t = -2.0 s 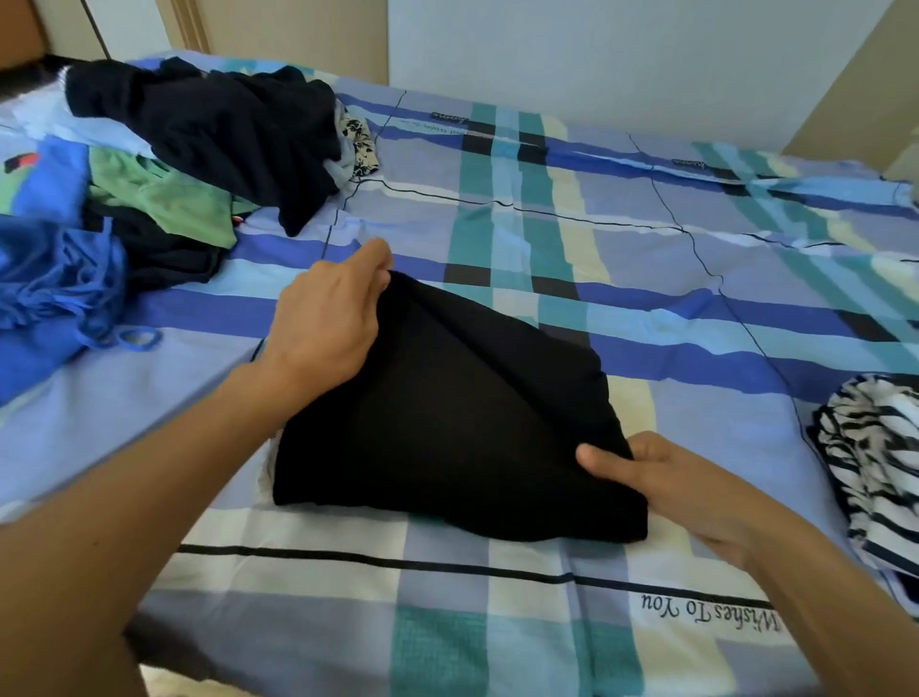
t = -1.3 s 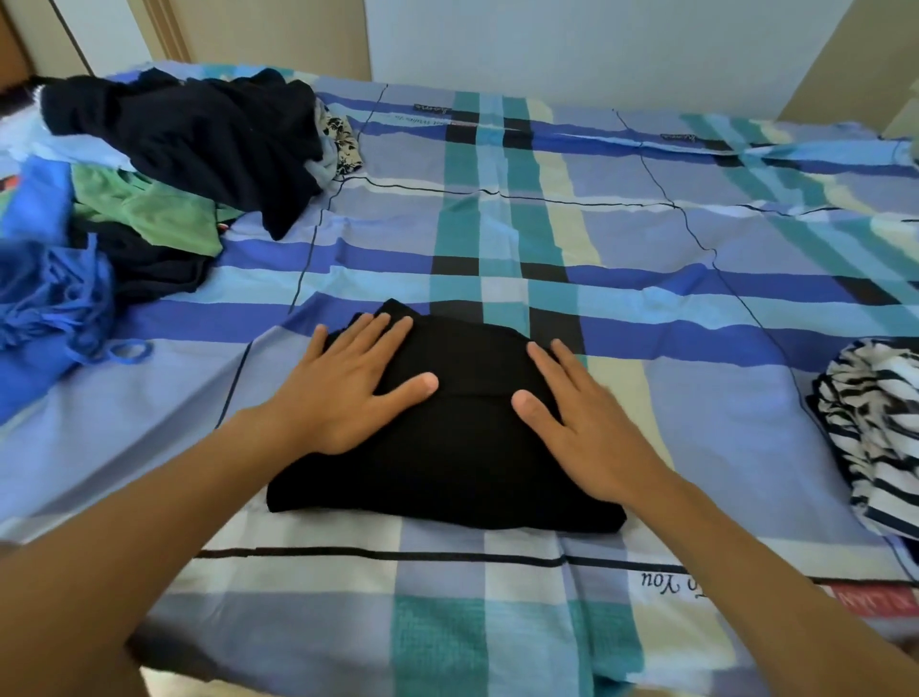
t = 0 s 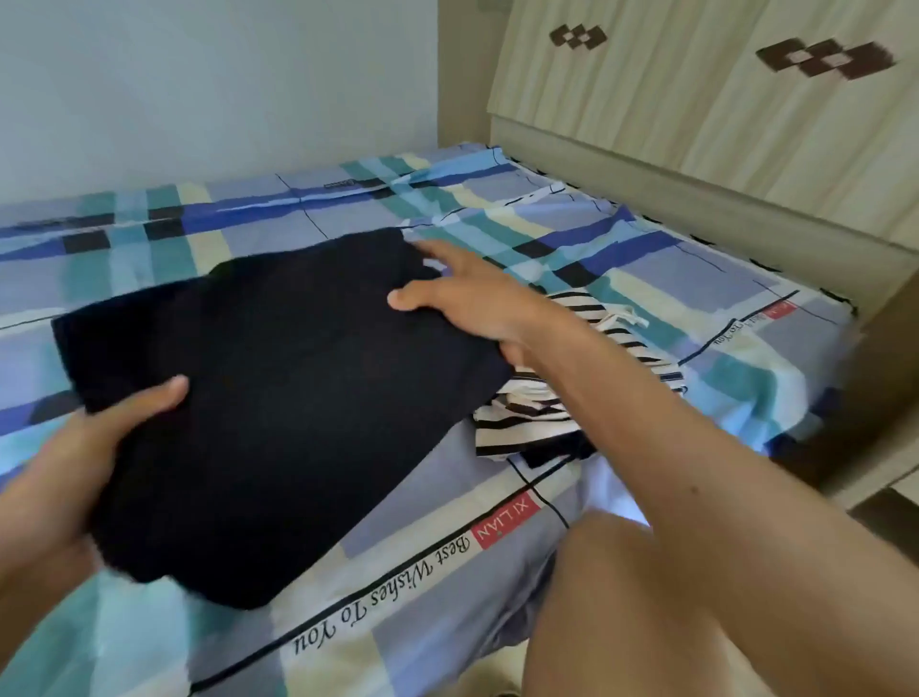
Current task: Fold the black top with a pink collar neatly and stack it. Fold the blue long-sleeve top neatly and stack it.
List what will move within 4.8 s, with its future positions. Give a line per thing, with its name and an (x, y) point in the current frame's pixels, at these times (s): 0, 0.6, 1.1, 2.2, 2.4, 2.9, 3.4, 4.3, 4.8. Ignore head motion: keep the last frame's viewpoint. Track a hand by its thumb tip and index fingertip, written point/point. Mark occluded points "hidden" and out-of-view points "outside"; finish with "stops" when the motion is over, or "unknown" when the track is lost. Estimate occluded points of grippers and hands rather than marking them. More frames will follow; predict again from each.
black top with pink collar: (280, 402) (574, 357) (570, 385) (457, 364) stops
left hand: (204, 373)/(215, 379) (515, 324)/(433, 312) (569, 358)/(523, 301) outside outside outside outside outside outside
right hand: (392, 297)/(398, 251) (623, 325)/(631, 308) (577, 320)/(576, 292) (91, 436)/(77, 357) outside/(23, 415) outside/(19, 464) outside (122, 466)/(94, 440) (54, 494)/(94, 418)

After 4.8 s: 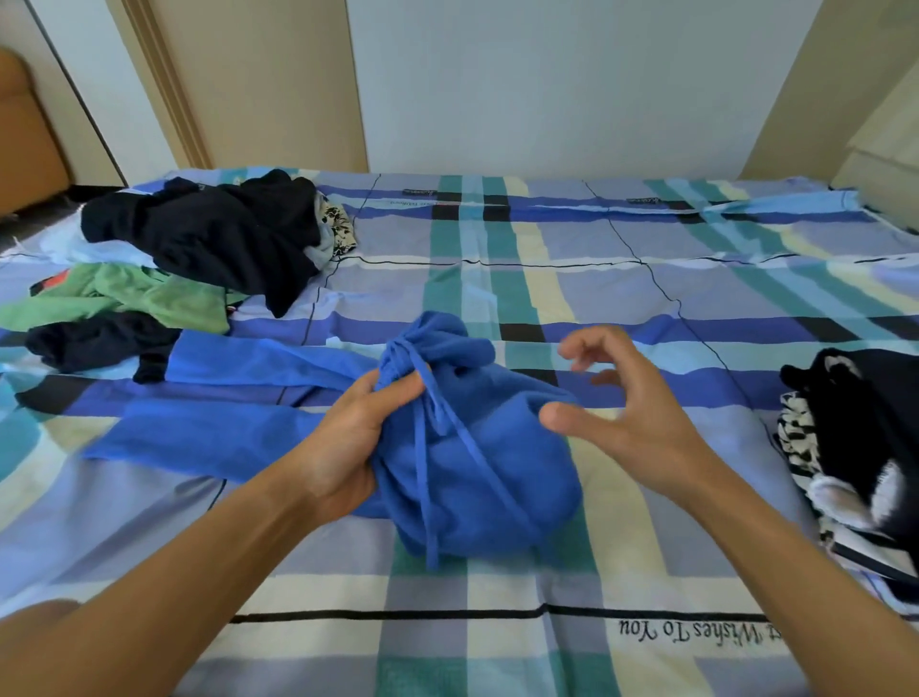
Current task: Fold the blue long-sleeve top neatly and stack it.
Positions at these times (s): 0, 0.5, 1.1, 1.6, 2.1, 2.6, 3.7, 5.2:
blue long-sleeve top: (467, 453) (490, 498) outside outside (518, 111) (491, 335) (454, 348) (475, 323)
left hand: (434, 369)/(446, 370) (498, 488)/(494, 470) outside outside outside (507, 39)/(472, 51) (443, 88)/(474, 154) outside
right hand: (542, 413)/(555, 364) (494, 428)/(497, 411) outside outside (777, 16)/(771, 3) (520, 107)/(509, 87) (482, 438)/(483, 364) (827, 75)/(799, 66)

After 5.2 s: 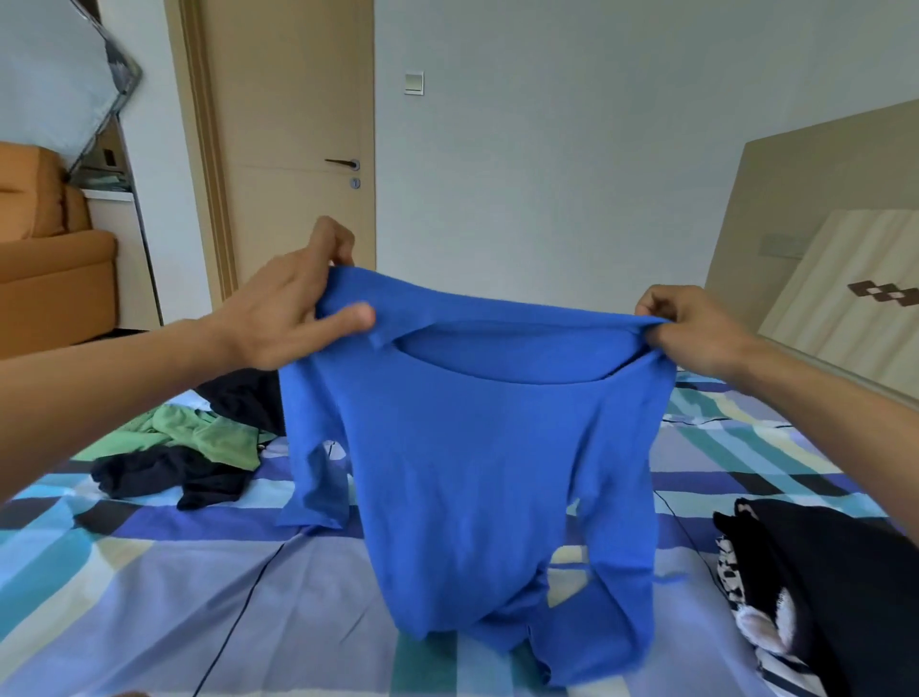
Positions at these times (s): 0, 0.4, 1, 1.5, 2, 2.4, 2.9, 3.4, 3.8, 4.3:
blue long-sleeve top: (474, 467) (486, 461) (481, 409) (449, 23) (438, 291) (442, 576) (436, 589) (418, 575) (419, 550) (419, 556)
left hand: (374, 297)/(346, 265) (350, 253)/(334, 291) (340, 203)/(314, 215) outside outside/(264, 33) (357, 386)/(339, 401) (386, 434)/(373, 413) (543, 520)/(534, 502) (547, 507)/(530, 482) (561, 519)/(535, 488)
right hand: (660, 337)/(642, 333) (640, 326)/(628, 329) (659, 226)/(669, 242) outside (689, 31)/(701, 62) (528, 417)/(544, 430) (522, 438)/(539, 427) (602, 590)/(633, 590) (644, 436)/(653, 436) (694, 517)/(735, 510)

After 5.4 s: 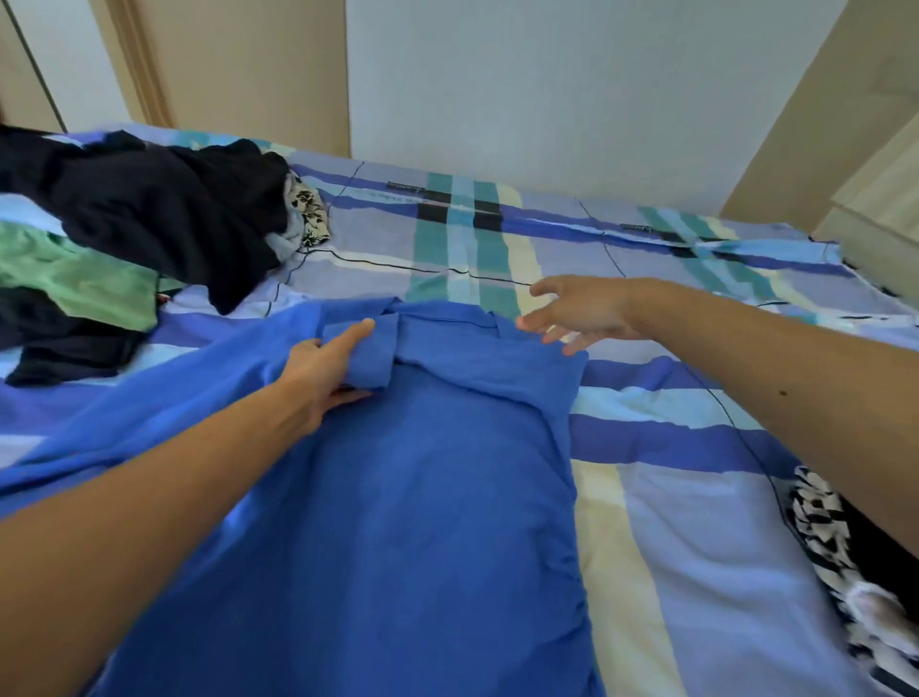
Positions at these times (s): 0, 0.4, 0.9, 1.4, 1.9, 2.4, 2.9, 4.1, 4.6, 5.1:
blue long-sleeve top: (395, 503) (404, 507) (402, 498) (400, 502) (400, 516) (400, 528) (411, 514) (400, 483) (326, 517) (416, 515)
left hand: (373, 319)/(355, 344) (371, 417)/(381, 349) (359, 253)/(369, 262) (356, 251)/(373, 246) (394, 350)/(364, 350) (327, 355)/(312, 350) (222, 425)/(198, 384) outside outside/(64, 207) (316, 332)/(323, 310)
right hand: (515, 324)/(530, 293) (546, 369)/(578, 369) (527, 373)/(556, 319) (619, 381)/(615, 354) (624, 427)/(624, 408) (552, 418)/(574, 416) (344, 434)/(355, 394) (152, 433)/(191, 383) outside/(71, 221) (512, 262)/(530, 264)

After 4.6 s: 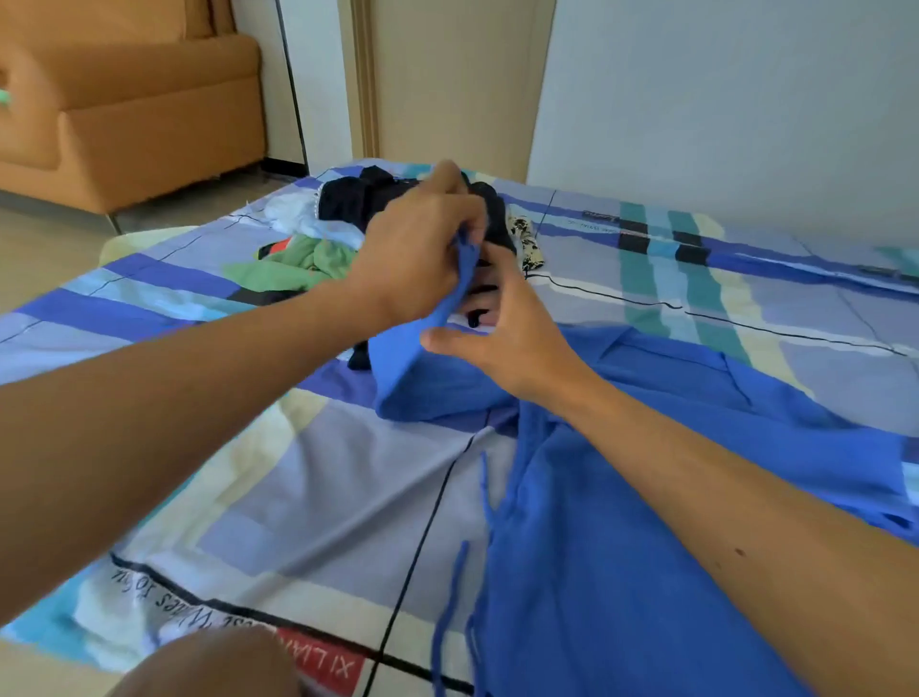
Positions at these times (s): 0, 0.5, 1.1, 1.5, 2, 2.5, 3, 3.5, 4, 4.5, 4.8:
blue long-sleeve top: (646, 532) (668, 547) (639, 523) (645, 521) (658, 392) (677, 479) (636, 479) (676, 462) (666, 458) (569, 430) (564, 427)
left hand: (448, 239)/(471, 247) (576, 355)/(576, 335) (599, 396)/(599, 343) (607, 403)/(582, 370) (600, 280)/(595, 258) (568, 422)/(528, 412) (575, 345)/(548, 344) (720, 475)/(685, 412) (689, 433)/(663, 436) (536, 299)/(563, 356) (529, 372)/(489, 354)
right hand: (420, 335)/(458, 255) (820, 314)/(839, 317) (770, 437)/(814, 360) (795, 460)/(792, 447) (837, 306)/(840, 288) (826, 463)/(873, 492) (770, 407)/(761, 408) (864, 422)/(814, 426) (800, 448)/(776, 431) (605, 354)/(616, 321) (615, 395)/(641, 381)

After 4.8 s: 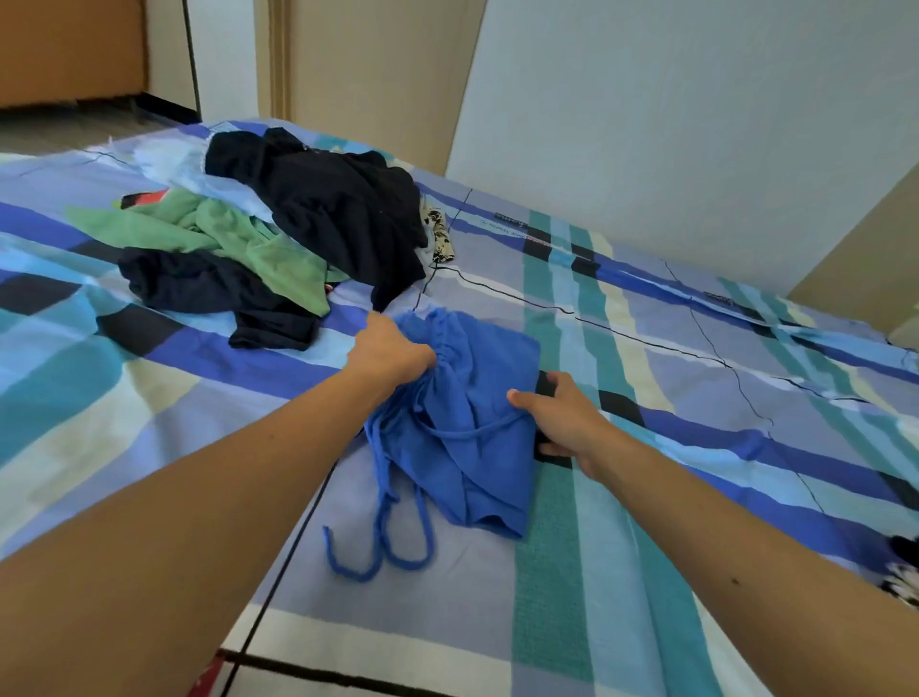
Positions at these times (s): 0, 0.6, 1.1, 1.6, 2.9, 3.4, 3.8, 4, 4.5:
blue long-sleeve top: (459, 417) (474, 480) (501, 504) (514, 553) outside outside outside outside outside
left hand: (430, 361)/(392, 341) (426, 403)/(458, 398) (472, 418)/(515, 413) (525, 493)/(432, 443) outside outside outside outside (604, 443)/(585, 419)
right hand: (508, 387)/(533, 376) (528, 490)/(548, 453) (639, 509)/(611, 481) (638, 553)/(614, 540) outside outside outside outside (617, 487)/(627, 431)

